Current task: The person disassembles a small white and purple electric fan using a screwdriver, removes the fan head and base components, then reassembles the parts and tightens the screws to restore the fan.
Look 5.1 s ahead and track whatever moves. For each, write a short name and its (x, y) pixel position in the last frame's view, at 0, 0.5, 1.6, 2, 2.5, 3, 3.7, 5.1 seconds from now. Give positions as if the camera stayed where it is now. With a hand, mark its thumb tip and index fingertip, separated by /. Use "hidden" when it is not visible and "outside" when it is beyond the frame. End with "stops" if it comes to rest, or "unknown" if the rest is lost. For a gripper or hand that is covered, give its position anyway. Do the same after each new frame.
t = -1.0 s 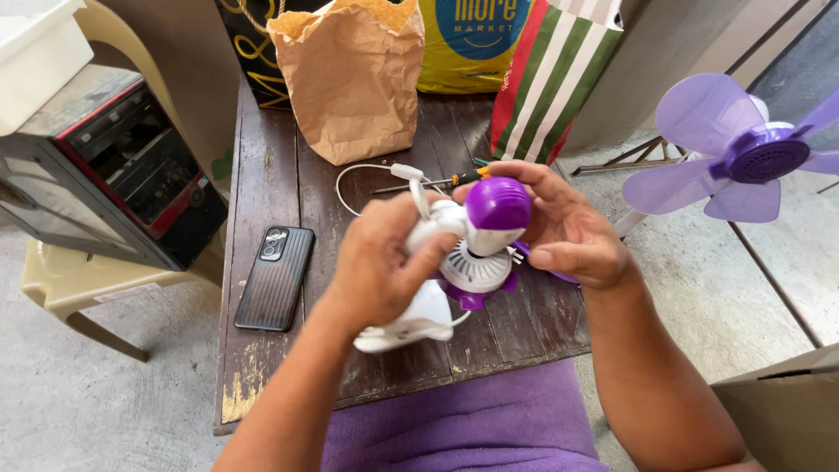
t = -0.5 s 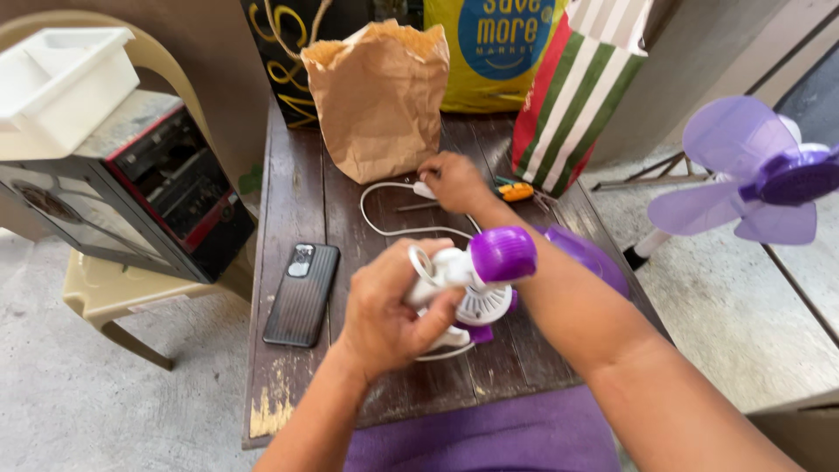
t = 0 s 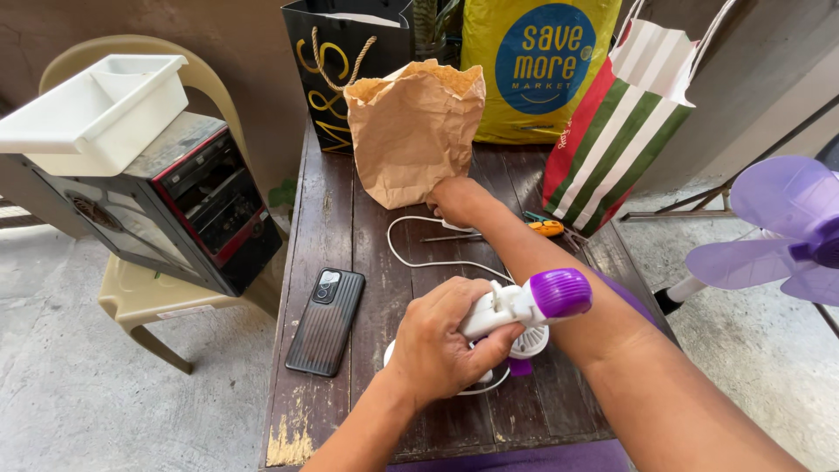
small white and purple clip fan: (496, 321) (477, 285) (483, 316) (509, 330) (520, 337) (519, 337) (508, 336) (433, 285)
small metal screw: hidden (546, 193) (472, 267) hidden hidden hidden hidden hidden
left hand: (515, 327)/(501, 291) (496, 279)/(474, 250) (466, 274)/(467, 261) (506, 286)/(507, 285) (514, 289)/(513, 281) (510, 290)/(509, 280) (504, 293)/(467, 186) (437, 250)/(425, 225)
right hand: (432, 214)/(432, 210) (554, 200)/(549, 188) (470, 276)/(475, 262) (512, 309)/(526, 288) (530, 322)/(543, 299) (527, 326)/(540, 302) (510, 329)/(524, 306) (548, 259)/(546, 228)

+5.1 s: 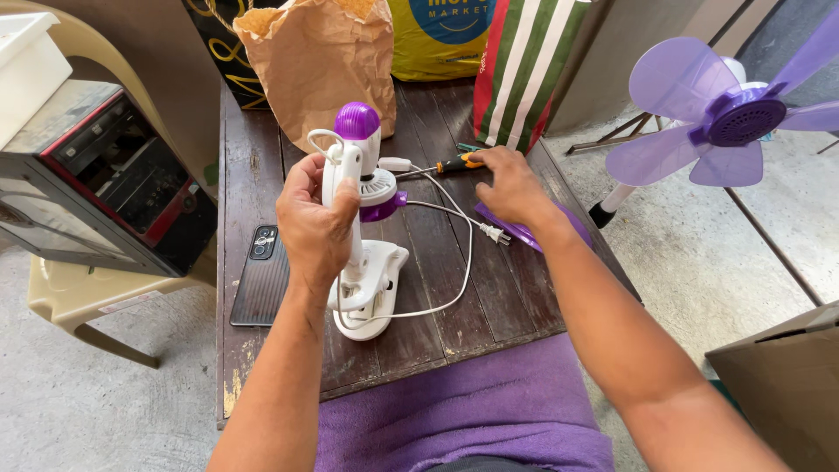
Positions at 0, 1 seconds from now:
orange and black screwdriver: (446, 167) (507, 150)
right hand: (479, 186)/(472, 155) (541, 162)/(574, 140)

